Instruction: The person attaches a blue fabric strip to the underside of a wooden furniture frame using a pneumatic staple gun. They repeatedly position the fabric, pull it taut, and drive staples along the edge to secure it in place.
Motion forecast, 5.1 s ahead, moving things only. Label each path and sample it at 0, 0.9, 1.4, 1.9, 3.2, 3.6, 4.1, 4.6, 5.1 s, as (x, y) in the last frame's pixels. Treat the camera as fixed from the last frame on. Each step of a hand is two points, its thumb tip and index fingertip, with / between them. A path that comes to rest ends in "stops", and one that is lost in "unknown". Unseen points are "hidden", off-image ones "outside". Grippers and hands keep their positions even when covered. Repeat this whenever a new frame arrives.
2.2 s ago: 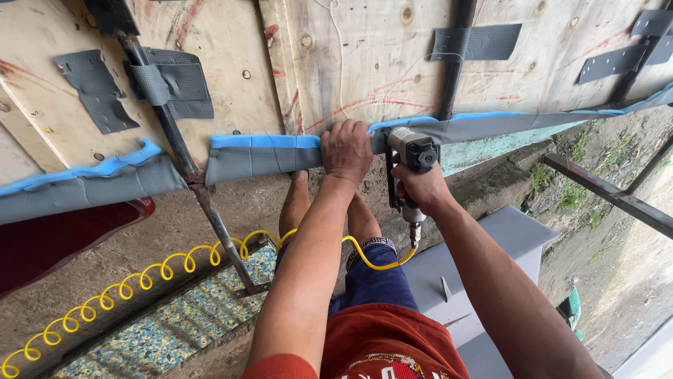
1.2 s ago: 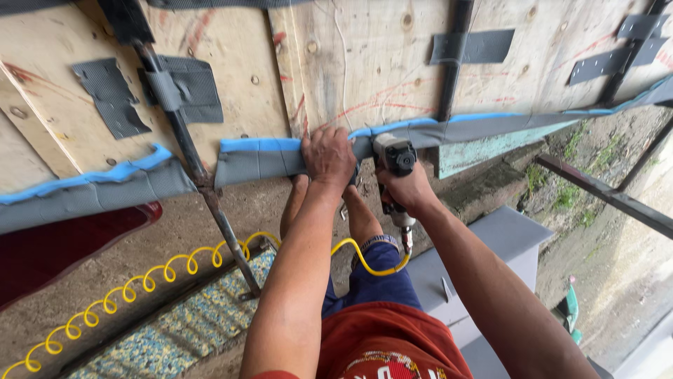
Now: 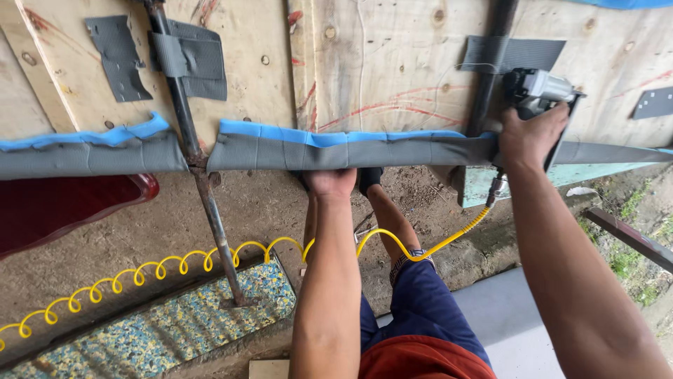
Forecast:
pneumatic staple gun: (536, 111) (531, 126) (531, 126) (531, 126) (531, 126) (531, 126) (531, 126) (531, 126) (554, 115)
gray fabric strip with blue foam backing: (363, 152) (347, 175) (335, 159) (358, 175) (379, 151) (374, 151) (373, 144) (379, 145) (380, 154)
left hand: (307, 143)/(324, 135) (350, 140)/(360, 135) (311, 179)/(328, 161) (326, 173)/(328, 162) (364, 174)/(356, 170) (344, 160)/(330, 145) (344, 153)/(334, 149) (346, 141)/(336, 145) (345, 141)/(338, 141)
right hand: (508, 110)/(562, 100) (317, 176)/(335, 163) (323, 163)/(343, 153) outside (349, 154)/(363, 148) (353, 156)/(367, 151) (360, 163)/(361, 142) (353, 146)/(372, 140) (533, 145)/(590, 126)

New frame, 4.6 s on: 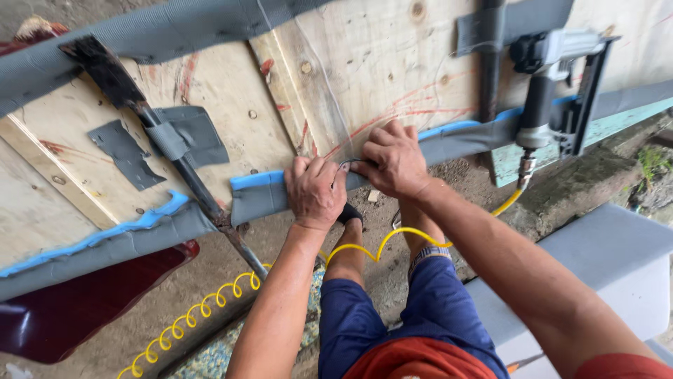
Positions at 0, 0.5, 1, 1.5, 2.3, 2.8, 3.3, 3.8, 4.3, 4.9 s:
pneumatic staple gun: (555, 82) (558, 91) (559, 91) (567, 78) (400, 205) (419, 195) (442, 178) (410, 215) (410, 201) (385, 217)
gray fabric strip with blue foam backing: (379, 166) (382, 173) (387, 168) (377, 172) (357, 174) (363, 172) (312, 176) (362, 180) (357, 180) (352, 183)
left hand: (345, 170)/(336, 177) (345, 169)/(338, 171) (349, 175)/(341, 180) (351, 170)/(343, 178) (342, 164)/(340, 169) (354, 169)/(357, 166) (354, 173)/(358, 167) (344, 174)/(342, 171) (349, 177)/(338, 171) (338, 177)/(336, 177)
right hand: (354, 172)/(371, 162) (542, 125)/(602, 94) (516, 112)/(575, 86) (536, 88)/(570, 78) (383, 210)/(378, 198) (400, 200)/(396, 189) (431, 174)/(425, 173) (392, 221)/(386, 201) (390, 208)/(394, 200) (370, 227)/(365, 207)

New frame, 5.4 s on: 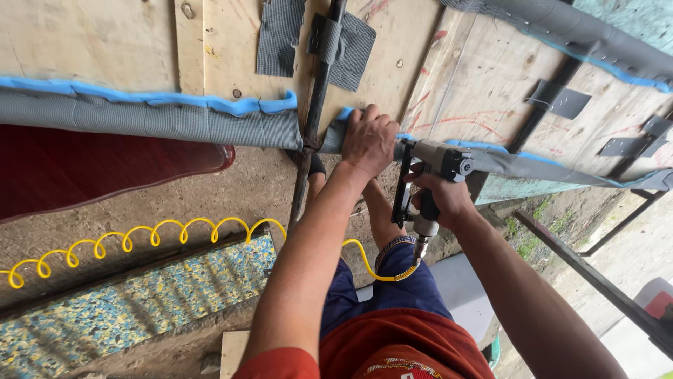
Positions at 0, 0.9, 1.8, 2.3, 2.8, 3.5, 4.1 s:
pneumatic staple gun: (433, 179) (429, 177) (414, 166) (421, 159) (422, 171) (408, 164) (387, 150)
gray fabric strip with blue foam backing: (403, 147) (392, 138) (388, 138) (397, 132) (400, 139) (402, 135) (429, 153)
left hand: (394, 125)/(393, 129) (374, 145)/(371, 139) (377, 122)/(377, 123) (377, 117)/(382, 119) (377, 114)/(382, 115) (383, 113)/(386, 116) (246, 209)/(246, 199)
right hand: (416, 177)/(413, 168) (415, 175)/(413, 160) (404, 167)/(403, 160) (403, 161)/(402, 157) (410, 170)/(406, 162) (393, 164)/(390, 155) (373, 149)/(376, 151)

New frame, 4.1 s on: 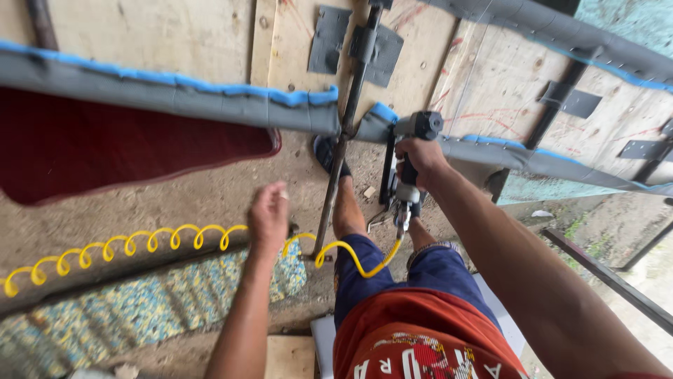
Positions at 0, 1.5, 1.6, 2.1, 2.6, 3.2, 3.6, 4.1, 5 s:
pneumatic staple gun: (410, 147) (565, 294) (555, 290) (560, 287) (540, 270) (672, 234) (630, 186) (624, 180) (629, 181)
yellow coiled air hose: (198, 238) (292, 313) (270, 325) (277, 320) (319, 283) (523, 325) (546, 288) (631, 247) (631, 247)
gray fabric strip with blue foam backing: (457, 149) (457, 149) (457, 149) (457, 149) (457, 149) (457, 149) (457, 149) (457, 149) (516, 165)
left hand: (284, 192)/(284, 184) (391, 303)/(392, 295) (387, 301)/(385, 292) (365, 290)/(365, 280) (371, 284)/(362, 276) (541, 321)/(533, 304) (553, 276)/(543, 262) (557, 206)/(570, 184) (559, 180)/(563, 168)
right hand: (397, 146)/(400, 148) (567, 292)/(565, 286) (570, 294)/(563, 286) (561, 295)/(559, 281) (528, 294)/(533, 284) (666, 232)/outside (625, 193)/(642, 194) (616, 180)/(635, 185) (615, 187)/(638, 187)

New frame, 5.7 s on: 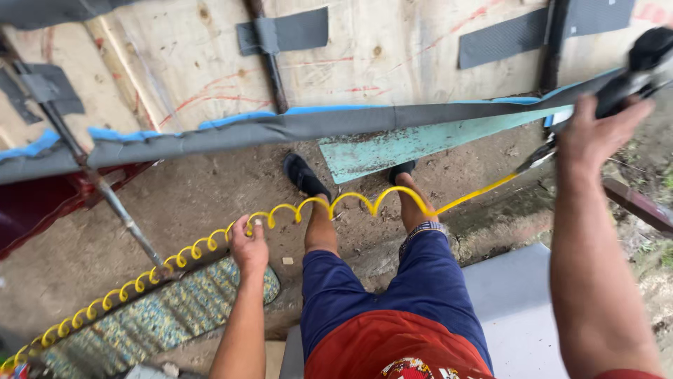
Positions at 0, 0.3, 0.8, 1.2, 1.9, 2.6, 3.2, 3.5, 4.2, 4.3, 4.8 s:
pneumatic staple gun: (626, 84) (556, 123) (530, 146) (600, 98) (627, 62) (608, 95) stops
yellow coiled air hose: (244, 225) (288, 217) stops
gray fabric strip with blue foam backing: (300, 124) (300, 124) (300, 124) (337, 125) (365, 137) (382, 132) (426, 134) (435, 134) (415, 114) (416, 113) (407, 124)
left hand: (261, 222)/(248, 215) (285, 186)/(274, 174) (257, 190)/(254, 188) (364, 141)/(360, 101) (369, 153)/(368, 136) (373, 150)/(376, 135) (415, 139)/(436, 113) (442, 122)/(458, 86) (448, 111)/(463, 81) (445, 104)/(461, 76) (406, 64)/(416, 48)
right hand: (585, 112)/(615, 103) (514, 145)/(546, 141) (488, 163)/(518, 163) (550, 124)/(588, 118) (598, 47)/(647, 32) (411, 144)/(410, 128) (420, 155)/(430, 139) (411, 154)/(414, 147) (407, 150)/(401, 150) (408, 144)/(405, 145) (394, 131)/(395, 127)

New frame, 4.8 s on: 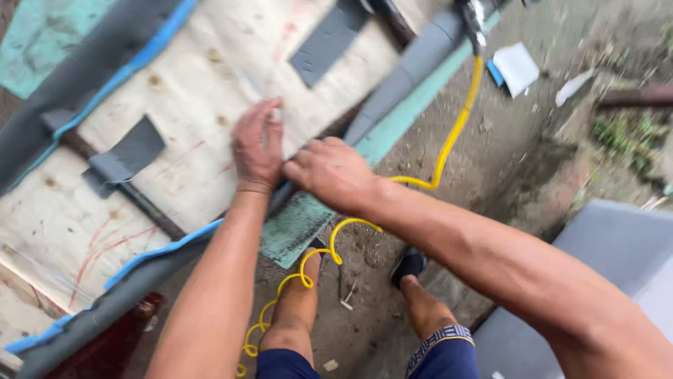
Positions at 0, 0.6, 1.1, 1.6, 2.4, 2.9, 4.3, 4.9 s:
pneumatic staple gun: (475, 13) (475, 13) (475, 13) outside outside (361, 160) (343, 155) (323, 168)
gray fabric strip with blue foam backing: (310, 168) (322, 164) (331, 169) (336, 171) (342, 164) (344, 152) (338, 157) (333, 162)
left hand: (278, 118)/(279, 99) (282, 161)/(278, 155) (298, 163)/(284, 170) (306, 159)/(296, 173) (311, 158)/(300, 166) (312, 147)/(302, 155) (296, 161)/(288, 162) (299, 163)/(293, 169)
right hand: (303, 181)/(303, 178) (326, 127)/(338, 114) (316, 107)/(328, 102) outside outside (354, 184)/(350, 159) (330, 167)/(341, 159) (319, 183)/(323, 178)

